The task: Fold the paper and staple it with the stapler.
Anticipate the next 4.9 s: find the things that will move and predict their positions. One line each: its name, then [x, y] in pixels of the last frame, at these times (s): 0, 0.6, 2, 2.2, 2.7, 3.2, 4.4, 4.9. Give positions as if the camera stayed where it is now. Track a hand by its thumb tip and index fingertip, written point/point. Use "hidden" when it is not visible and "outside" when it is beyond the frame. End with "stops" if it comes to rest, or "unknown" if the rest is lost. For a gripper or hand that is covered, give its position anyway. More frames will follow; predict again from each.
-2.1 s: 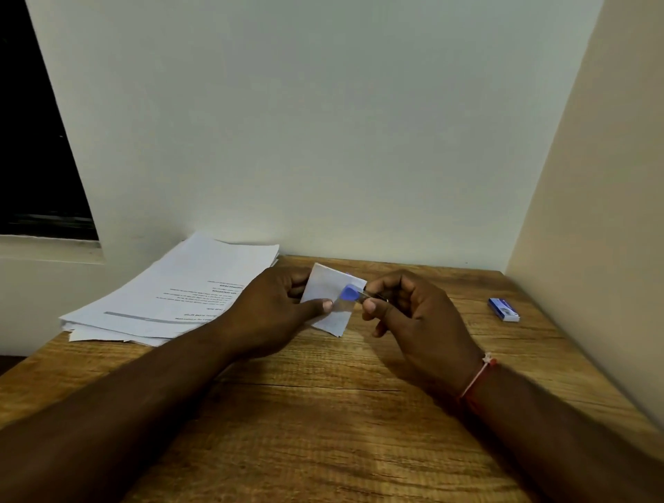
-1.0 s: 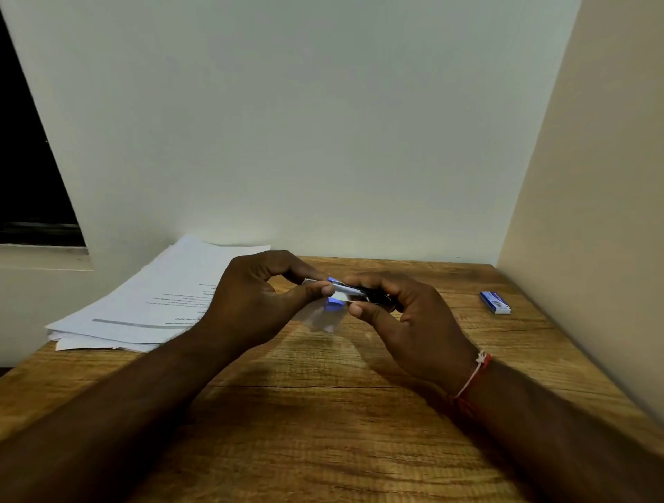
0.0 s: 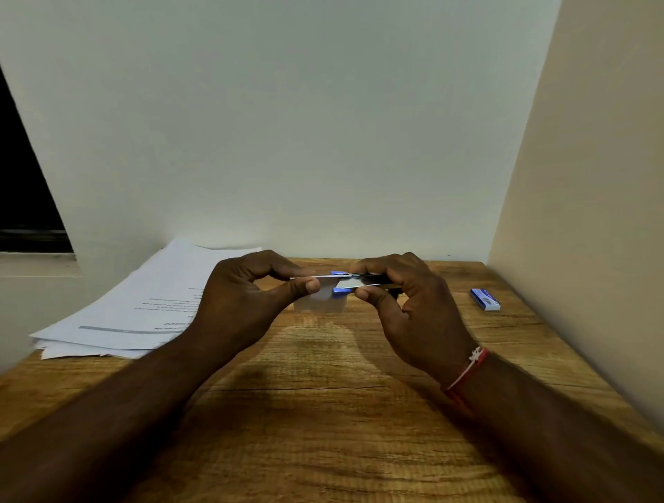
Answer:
small folded white paper: [320, 292] [317, 295] [305, 304] [307, 309] [301, 315] [304, 330] [330, 316] [340, 309]
blue and metal stapler: [364, 283] [366, 284] [354, 286] [351, 289] [363, 294] [370, 320] hidden hidden
left hand: [314, 283]/[305, 279] [326, 297]/[317, 266] [323, 299]/[310, 260] [324, 296]/[311, 257] [313, 287]/[307, 264] [317, 299]/[320, 286] [321, 284]/[325, 264] [328, 280]/[334, 274]
right hand: [366, 289]/[357, 268] [366, 289]/[358, 269] [352, 294]/[345, 267] [354, 291]/[345, 270] [361, 296]/[360, 293] [359, 327]/[365, 319] [341, 305]/[336, 289] [351, 285]/[346, 282]

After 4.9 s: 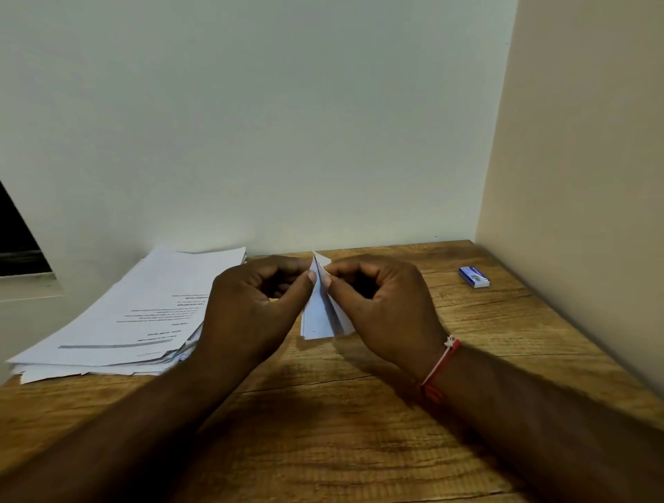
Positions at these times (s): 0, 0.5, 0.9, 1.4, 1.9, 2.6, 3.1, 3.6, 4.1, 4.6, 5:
small folded white paper: [323, 302] [324, 303] [325, 303] [313, 315] [325, 295] [297, 281] [314, 279] [310, 276] [287, 265] [291, 257] [297, 253]
blue and metal stapler: hidden hidden hidden [352, 319] [352, 319] [352, 319] [352, 319] [352, 319] [356, 305] [324, 304] [318, 301]
left hand: [308, 273]/[314, 267] [306, 274]/[313, 271] [305, 273]/[312, 271] [308, 273]/[308, 279] [302, 271]/[295, 284] [304, 275]/[301, 267] [310, 291]/[303, 267] [302, 287]/[294, 269] [282, 275]/[273, 265] [286, 268]/[275, 254] [289, 267]/[276, 243]
right hand: [332, 276]/[327, 273] [334, 275]/[329, 273] [334, 275]/[329, 271] [330, 273]/[321, 291] [344, 271]/[345, 269] [332, 288]/[340, 288] [342, 276]/[344, 284] [352, 264]/[347, 277] [353, 310]/[360, 305] [338, 278]/[314, 294] [326, 292]/[314, 276]

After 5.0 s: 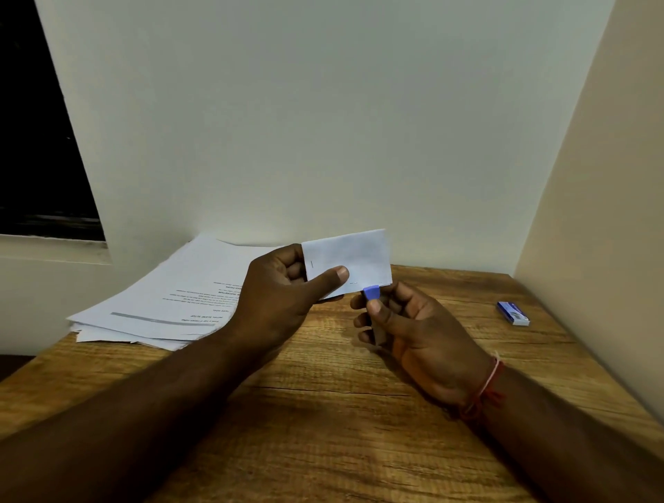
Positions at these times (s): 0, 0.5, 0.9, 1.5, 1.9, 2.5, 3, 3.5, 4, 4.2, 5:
small folded white paper: [348, 262] [354, 269] [355, 269] [349, 273] [351, 274] [348, 275] [323, 269] [312, 271] [346, 279] [352, 283] [358, 295]
blue and metal stapler: [376, 314] [376, 312] [378, 312] [376, 318] [375, 320] [378, 322] [383, 318] [386, 326] [386, 341] [386, 351] [386, 351]
left hand: [338, 275]/[328, 250] [344, 280]/[335, 253] [346, 279]/[337, 252] [370, 299]/[364, 268] [370, 300]/[363, 269] [368, 292]/[362, 266] [326, 266]/[327, 267] [314, 271]/[301, 250] [340, 290]/[344, 278] [341, 288]/[344, 280] [347, 277]/[360, 292]
right hand: [372, 306]/[360, 288] [377, 306]/[368, 278] [377, 306]/[369, 279] [371, 310]/[367, 286] [370, 309]/[366, 285] [370, 304]/[364, 287] [385, 290]/[361, 302] [368, 331]/[363, 329] [353, 354]/[358, 334] [372, 298]/[390, 265] [367, 311]/[376, 279]

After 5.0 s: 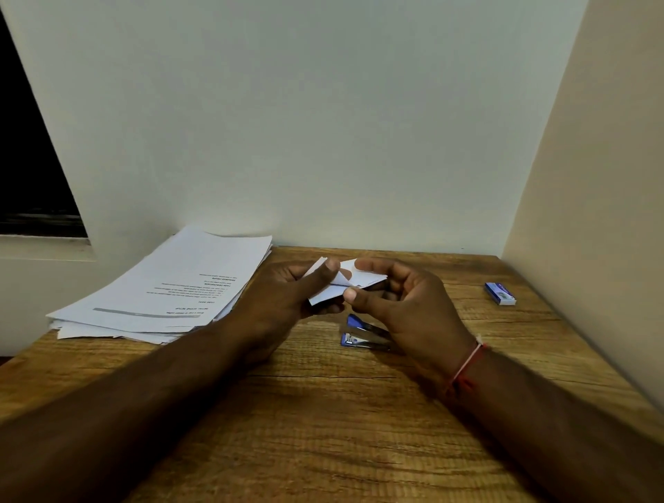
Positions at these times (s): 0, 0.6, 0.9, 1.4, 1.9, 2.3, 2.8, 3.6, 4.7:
small folded white paper: [342, 280] [337, 284] [337, 283] [340, 279] [339, 288] [341, 291] [339, 299] [338, 288] [337, 300]
left hand: [330, 262]/[345, 277] [324, 258]/[342, 270] [323, 258]/[341, 271] [343, 282]/[344, 275] [341, 281]/[345, 277] [347, 280]/[348, 279] [345, 276]/[351, 275] [342, 280]/[347, 281] [349, 279]/[357, 277]
right hand: [351, 295]/[360, 263] [363, 291]/[357, 278] [371, 284]/[366, 274] [369, 285]/[364, 276] [365, 287]/[364, 268] [355, 285]/[369, 251] [362, 290]/[369, 252] [371, 277]/[369, 266] [368, 288]/[368, 259]

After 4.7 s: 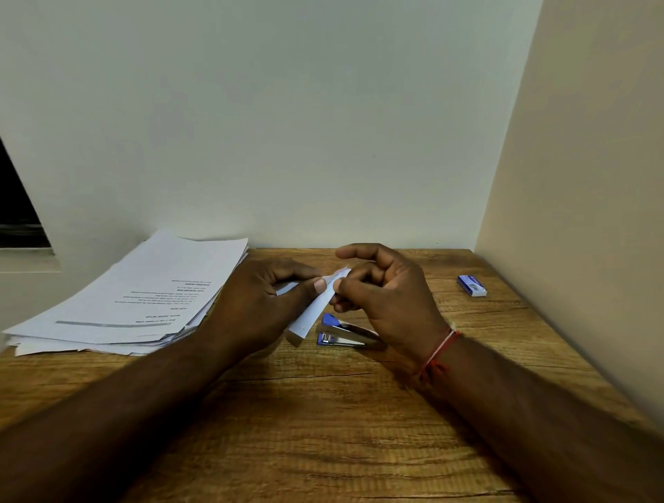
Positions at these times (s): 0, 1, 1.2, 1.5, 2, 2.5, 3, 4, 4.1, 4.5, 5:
small folded white paper: [311, 299] [313, 304] [312, 306] [311, 307] [313, 297] [313, 285] [319, 282] [331, 264] [325, 269] [308, 263] [295, 248]
blue and metal stapler: [348, 332] [348, 332] [348, 332] [348, 332] [348, 332] [348, 332] [348, 332] [348, 332] [348, 332] [348, 332] [346, 297]
left hand: [322, 278]/[329, 275] [325, 287]/[331, 284] [325, 288]/[327, 289] [320, 293]/[319, 294] [335, 311]/[336, 288] [326, 284]/[328, 274] [316, 289]/[314, 274] [325, 292]/[319, 258] [326, 286]/[325, 267] [307, 281]/[305, 274] [299, 267]/[295, 258]
right hand: [343, 286]/[341, 257] [348, 291]/[338, 276] [345, 293]/[335, 276] [341, 298]/[331, 279] [347, 288]/[341, 274] [337, 284]/[338, 271] [344, 284]/[346, 279] [345, 273]/[355, 250] [340, 278]/[350, 257] [347, 265]/[338, 289] [338, 278]/[332, 284]

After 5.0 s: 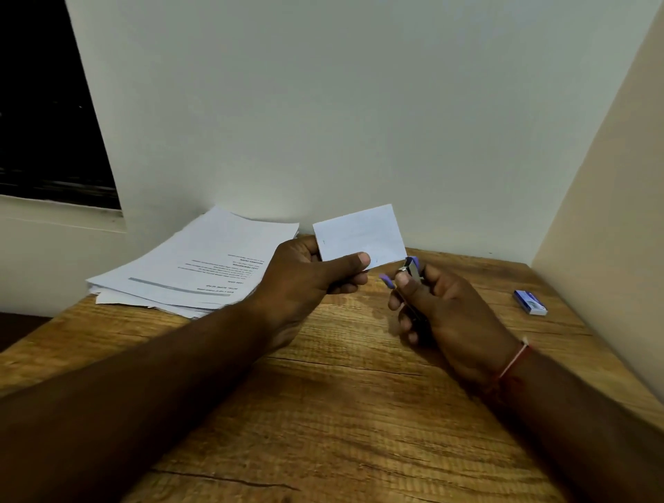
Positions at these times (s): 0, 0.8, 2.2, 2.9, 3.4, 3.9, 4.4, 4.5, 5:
small folded white paper: [359, 240] [370, 238] [370, 245] [372, 243] [384, 248] [379, 242] [369, 245] [366, 248] [353, 248]
blue and metal stapler: [410, 297] [394, 290] [395, 289] [394, 283] [390, 274] [382, 290] [401, 280] [399, 284] [431, 302]
left hand: [361, 259]/[357, 250] [372, 257]/[367, 238] [387, 275]/[379, 248] [391, 268]/[377, 237] [398, 268]/[397, 250] [391, 258]/[383, 247] [383, 269]/[384, 254] [381, 269]/[382, 255] [357, 254]/[358, 251]
right hand: [399, 276]/[391, 281] [397, 292]/[384, 265] [390, 288]/[392, 275] [391, 279]/[394, 268] [390, 280]/[377, 275] [385, 277]/[371, 294] [386, 276]/[378, 305] [387, 281]/[378, 301] [410, 270]/[404, 273]

